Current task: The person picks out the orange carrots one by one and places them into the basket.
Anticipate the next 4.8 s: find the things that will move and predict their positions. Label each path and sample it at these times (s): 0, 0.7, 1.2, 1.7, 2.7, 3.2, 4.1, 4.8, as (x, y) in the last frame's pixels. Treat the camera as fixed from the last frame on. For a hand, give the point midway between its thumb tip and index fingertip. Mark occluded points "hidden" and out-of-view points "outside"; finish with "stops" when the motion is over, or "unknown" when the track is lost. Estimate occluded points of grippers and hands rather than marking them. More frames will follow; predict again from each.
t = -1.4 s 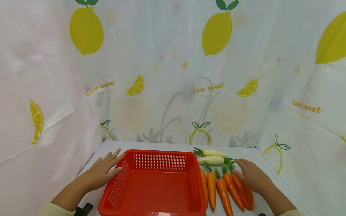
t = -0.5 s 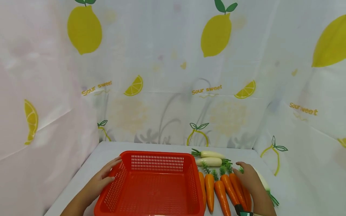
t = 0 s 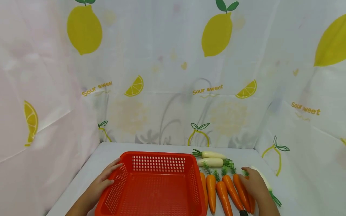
orange carrot with green top: (251, 197) (251, 197) (250, 193) (250, 194) (248, 190) (246, 188) (239, 184) (232, 184)
right hand: (237, 172) (244, 179) (244, 181) (243, 182) (243, 178) (242, 176) (236, 172) (229, 171)

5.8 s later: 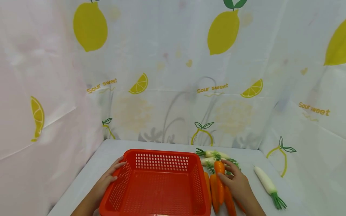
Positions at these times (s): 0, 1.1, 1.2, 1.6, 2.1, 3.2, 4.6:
orange carrot with green top: (220, 179) (196, 175) (194, 175) (187, 168) (177, 164) (159, 164) (142, 174)
right hand: (216, 166) (190, 161) (188, 161) (182, 155) (171, 151) (155, 153) (139, 164)

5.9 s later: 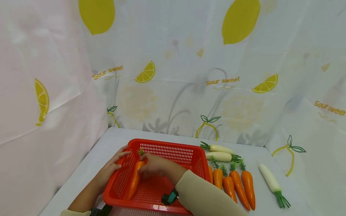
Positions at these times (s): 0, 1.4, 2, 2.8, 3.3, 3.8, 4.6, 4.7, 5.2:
right hand: (135, 167) (135, 168) (136, 168) (158, 161) (172, 159) (189, 155) (208, 160) (210, 162) (218, 168)

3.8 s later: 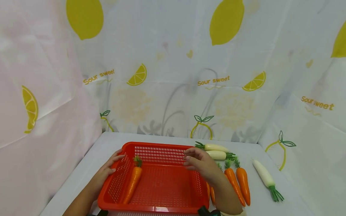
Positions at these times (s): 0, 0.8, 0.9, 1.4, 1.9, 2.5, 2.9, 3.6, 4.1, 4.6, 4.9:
right hand: (183, 155) (203, 158) (204, 161) (213, 167) (220, 167) (229, 169) (233, 171) (237, 175) stops

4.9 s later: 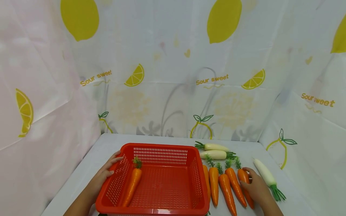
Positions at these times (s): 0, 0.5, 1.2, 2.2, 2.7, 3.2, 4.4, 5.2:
orange carrot with green top: (246, 187) (248, 186) (246, 185) (242, 184) (239, 179) (234, 177) (212, 173) (196, 163)
right hand: (239, 176) (240, 174) (241, 173) (238, 171) (237, 166) (232, 163) (211, 158) (197, 150)

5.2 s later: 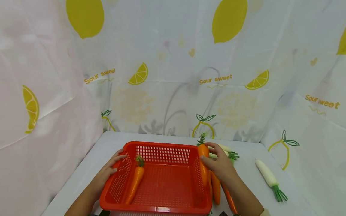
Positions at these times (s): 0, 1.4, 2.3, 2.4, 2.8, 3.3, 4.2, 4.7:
orange carrot with green top: (204, 163) (183, 160) (170, 164) (170, 163) (165, 164) (161, 166) (153, 172) (150, 177)
right hand: (199, 150) (176, 148) (162, 152) (160, 152) (156, 154) (153, 156) (146, 163) (143, 168)

